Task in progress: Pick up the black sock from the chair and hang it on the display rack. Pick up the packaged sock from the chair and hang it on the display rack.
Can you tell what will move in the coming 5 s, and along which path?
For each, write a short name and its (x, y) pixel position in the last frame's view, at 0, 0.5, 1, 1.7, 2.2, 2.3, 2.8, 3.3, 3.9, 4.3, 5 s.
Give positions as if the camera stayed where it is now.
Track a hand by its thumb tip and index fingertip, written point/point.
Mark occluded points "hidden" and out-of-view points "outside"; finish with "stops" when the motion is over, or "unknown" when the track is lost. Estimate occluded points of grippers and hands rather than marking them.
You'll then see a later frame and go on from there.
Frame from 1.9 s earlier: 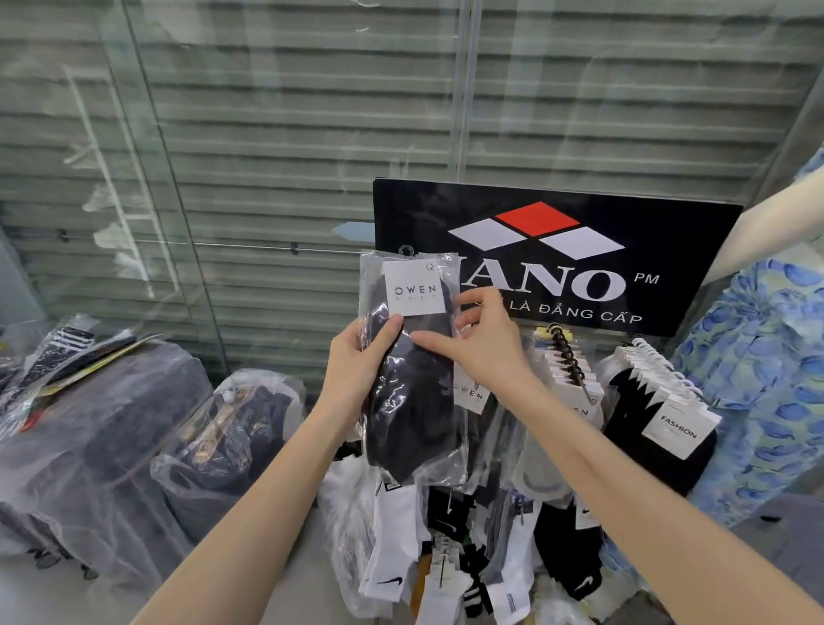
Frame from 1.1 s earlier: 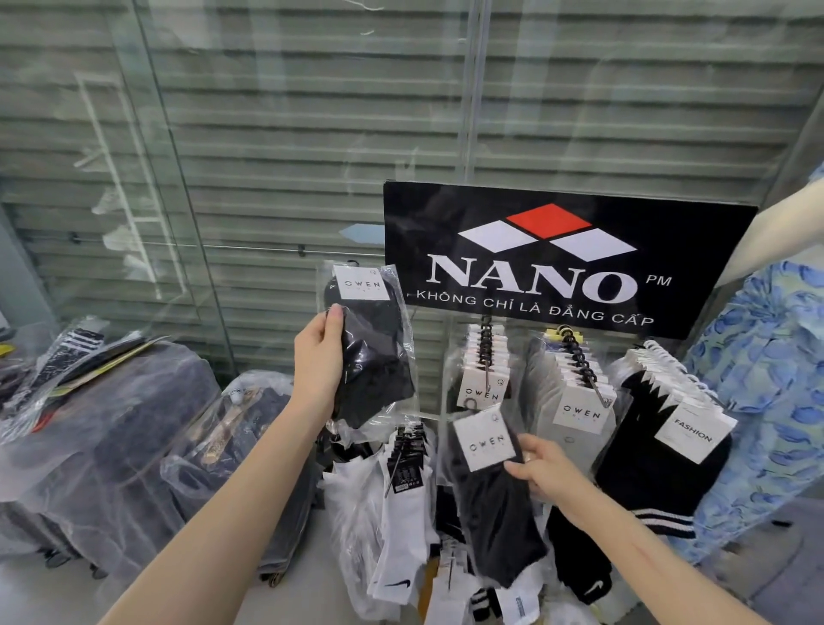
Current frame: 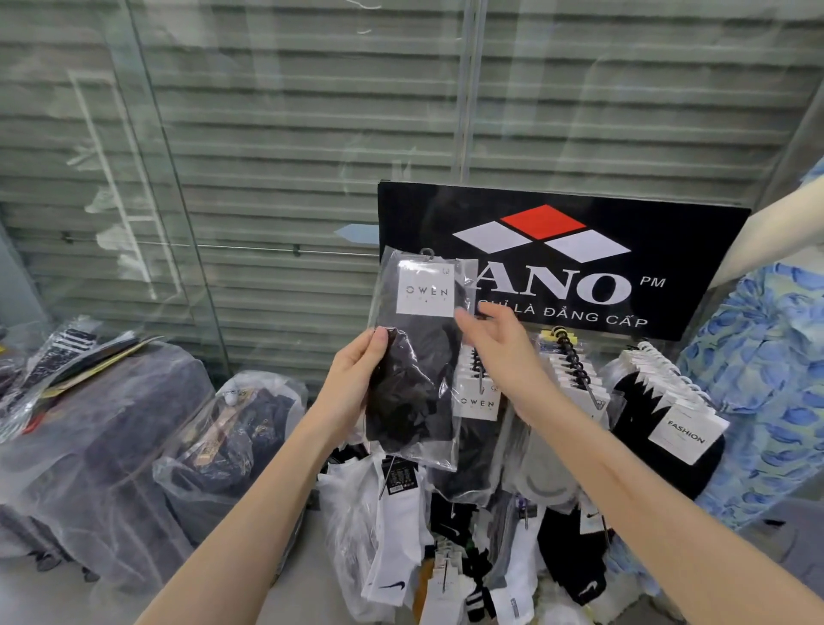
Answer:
black OWEN sock pack: (416, 358) (450, 482) (483, 456) (470, 434) stops
left hand: (391, 331)/(414, 343) (403, 335)/(412, 333) (408, 384)/(414, 384) (552, 519)/(551, 525) outside outside outside/(762, 594) outside/(686, 610) outside/(704, 618) outside outside
right hand: (457, 308)/(470, 301) (454, 438)/(450, 422) (490, 419)/(488, 416) (543, 461)/(548, 439) outside outside outside outside outside outside outside

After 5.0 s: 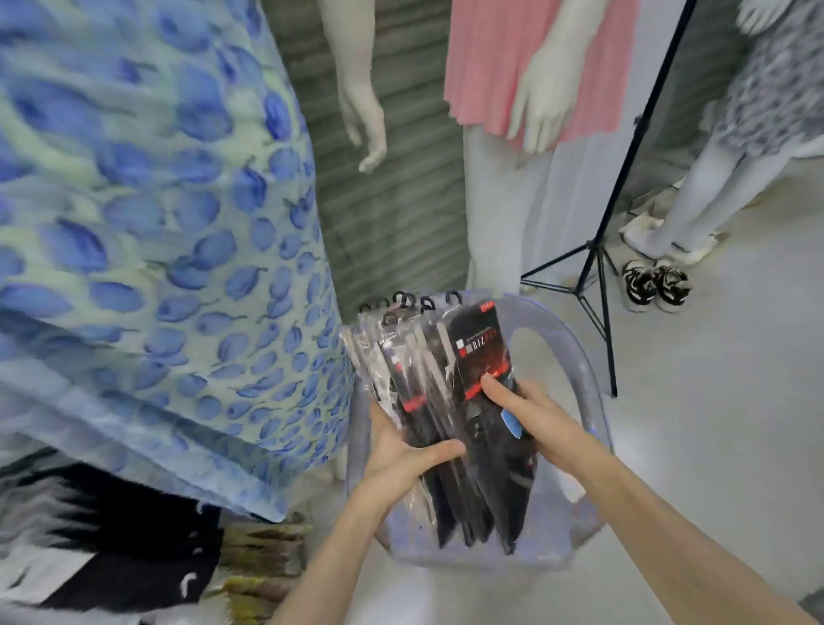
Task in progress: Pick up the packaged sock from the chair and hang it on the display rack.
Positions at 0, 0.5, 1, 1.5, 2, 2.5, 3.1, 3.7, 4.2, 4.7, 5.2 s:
bundle of packaged socks: (444, 419) (278, 465) hidden hidden hidden hidden hidden hidden hidden hidden hidden
black BIZMEN sock pack: (496, 419) (470, 413) hidden hidden hidden outside outside outside hidden hidden hidden
left hand: (473, 447)/(383, 386) (363, 576)/(178, 302) unknown
right hand: (477, 377)/(493, 415) (445, 304)/(415, 401) unknown

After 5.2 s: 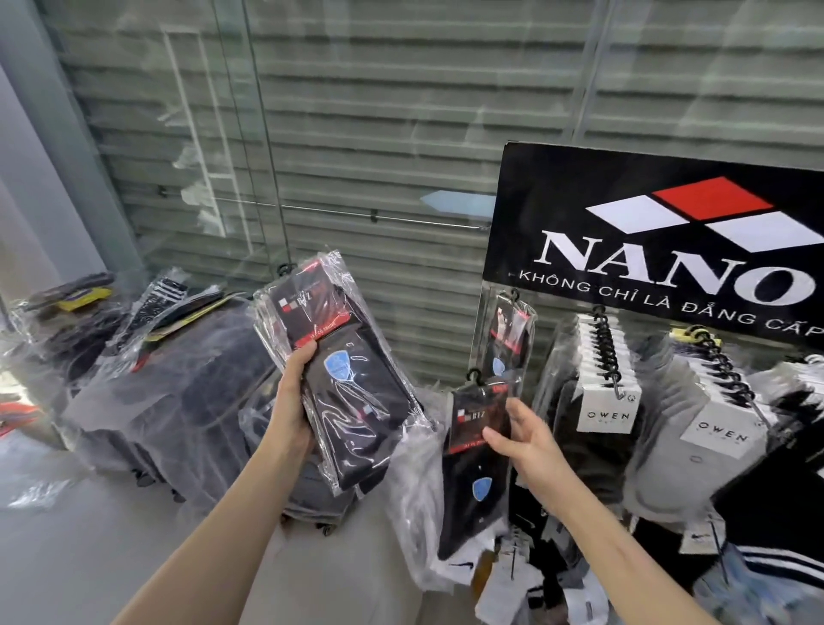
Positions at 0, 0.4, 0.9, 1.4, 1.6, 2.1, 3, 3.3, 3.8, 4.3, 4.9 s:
bundle of packaged socks: (335, 376) (361, 375) (372, 376) (401, 386) (377, 392) (359, 403) (389, 408) (397, 406) (375, 396) (372, 387) (388, 391)
black BIZMEN sock pack: (476, 466) (499, 389) (501, 363) (507, 339) (507, 339) (507, 339) hidden hidden hidden hidden hidden
black BIZMEN sock pack: (340, 374) (371, 364) (372, 358) (408, 371) (420, 376) (458, 437) (499, 380) (494, 358) (507, 309) (507, 309) hidden
black BIZMEN sock pack: hidden hidden hidden hidden hidden (382, 402) (405, 408) (411, 407) (426, 403) (493, 423) (499, 386)
black BIZMEN sock pack: hidden hidden hidden hidden hidden hidden hidden hidden hidden (369, 384) (386, 387)
left hand: (320, 343)/(345, 345) (349, 343)/(371, 347) (355, 343)/(379, 349) (391, 352)/(414, 355) (387, 343)/(413, 355) (353, 362)/(364, 362) (379, 369)/(393, 371) (384, 366)/(398, 369) (394, 360)/(404, 364) (370, 352)/(386, 356) (389, 359)/(402, 366)
right hand: (477, 432)/(479, 410) (520, 368)/(525, 359) (514, 355)/(532, 362) (413, 331)/(438, 335) (420, 342)/(443, 362) (460, 408)/(453, 397) (522, 368)/(523, 369) (509, 362)/(532, 377) (410, 367)/(428, 362) (498, 401)/(503, 392) (507, 371)/(513, 369)

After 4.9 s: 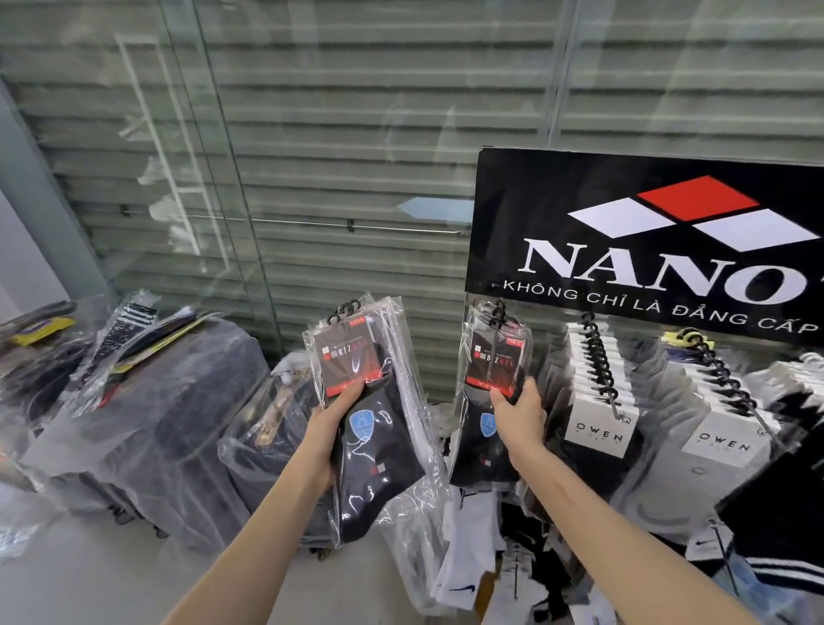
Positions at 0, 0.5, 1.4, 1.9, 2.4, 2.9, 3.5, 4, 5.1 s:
bundle of packaged socks: (371, 423) (386, 425) (397, 438) (369, 444) (356, 443) (371, 448) (406, 452) (376, 456) (396, 447)
black BIZMEN sock pack: (489, 406) (482, 371) (496, 358) (496, 358) hidden hidden hidden hidden hidden
black BIZMEN sock pack: (366, 425) (380, 428) (403, 439) (435, 439) (488, 420) (487, 398) (496, 362) (496, 362) hidden
white BIZMEN sock pack: hidden hidden hidden (372, 448) (356, 447) (371, 453) (408, 456) (443, 466) (483, 406)
white BIZMEN sock pack: hidden hidden hidden hidden hidden hidden hidden (383, 457) (403, 450)
left hand: (370, 389)/(385, 393) (382, 390)/(396, 390) (395, 384)/(396, 384) (378, 397)/(371, 398) (355, 397)/(351, 396) (368, 404)/(364, 401) (409, 402)/(402, 409) (387, 402)/(358, 409) (391, 404)/(378, 407)
right hand: (497, 387)/(503, 385) (465, 386)/(483, 392) (428, 366)/(436, 391) (444, 407)/(441, 392) (508, 396)/(514, 399) (501, 391)/(512, 376) (401, 411)/(437, 398) (451, 422)/(451, 418) (494, 386)/(515, 390)

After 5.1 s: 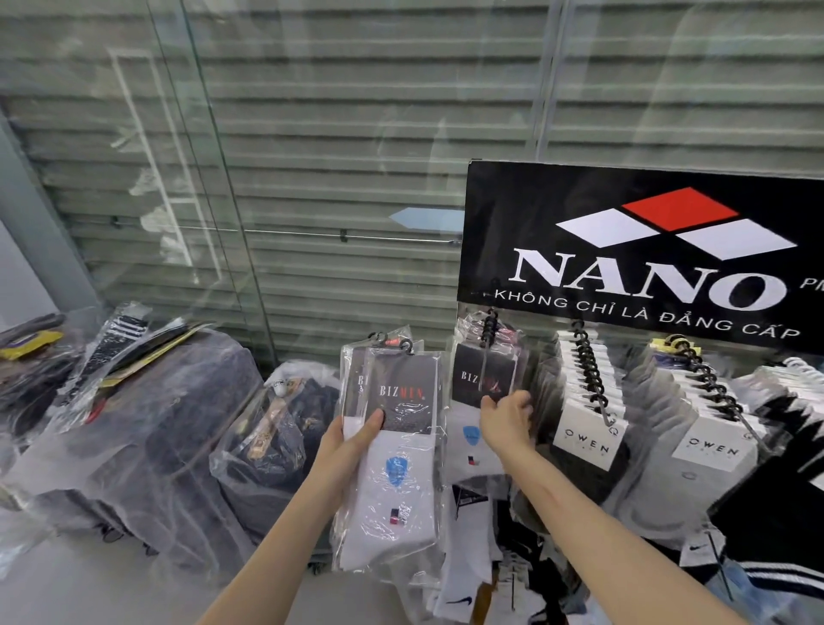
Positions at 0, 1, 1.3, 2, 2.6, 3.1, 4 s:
bundle of packaged socks: (390, 457) (367, 433) (363, 433) (388, 429) (398, 435) hidden hidden
white BIZMEN sock pack: (476, 415) (487, 358) hidden hidden hidden hidden hidden
white BIZMEN sock pack: (395, 461) (467, 462) (480, 442) (473, 411) (494, 375) (494, 375) hidden
white BIZMEN sock pack: hidden (364, 436) (361, 435) (386, 433) (414, 444) (454, 482) (477, 439)
left hand: (385, 414)/(371, 417) (363, 401)/(339, 403) (358, 396)/(336, 398) (384, 401)/(374, 407) (419, 422)/(407, 419) (379, 409)/(389, 409) (366, 403)/(372, 398)
right hand: (487, 395)/(508, 398) (479, 431)/(513, 413) (489, 419)/(497, 413) (475, 406)/(506, 417) (418, 403)/(441, 398) (460, 437)/(458, 417) (486, 415)/(495, 420)

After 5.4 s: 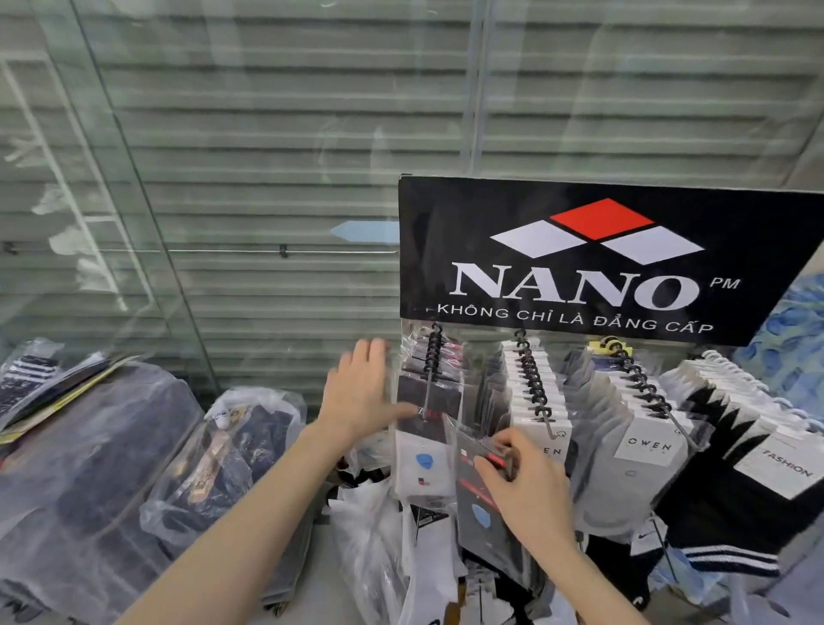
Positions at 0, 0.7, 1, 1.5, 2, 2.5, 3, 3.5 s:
white BIZMEN sock pack: (425, 441) (391, 473) (402, 484) (406, 484) (415, 483) (419, 457) (425, 461) (427, 454)
black BIZMEN sock pack: (487, 505) (501, 497) (491, 480) (447, 407) (443, 397) (437, 387) hidden hidden
left hand: (418, 407)/(390, 349) (410, 423)/(417, 400) (408, 443)/(411, 420) (411, 445)/(422, 412) (420, 441)/(420, 407) (425, 407)/(396, 368) (409, 414)/(393, 384) (401, 421)/(394, 387)
right hand: (476, 454)/(488, 457) (509, 440)/(507, 425) (483, 430)/(479, 418) (457, 391)/(437, 373) (451, 385)/(443, 369) (452, 398)/(451, 385) (445, 405)/(452, 393) (437, 398)/(454, 386)

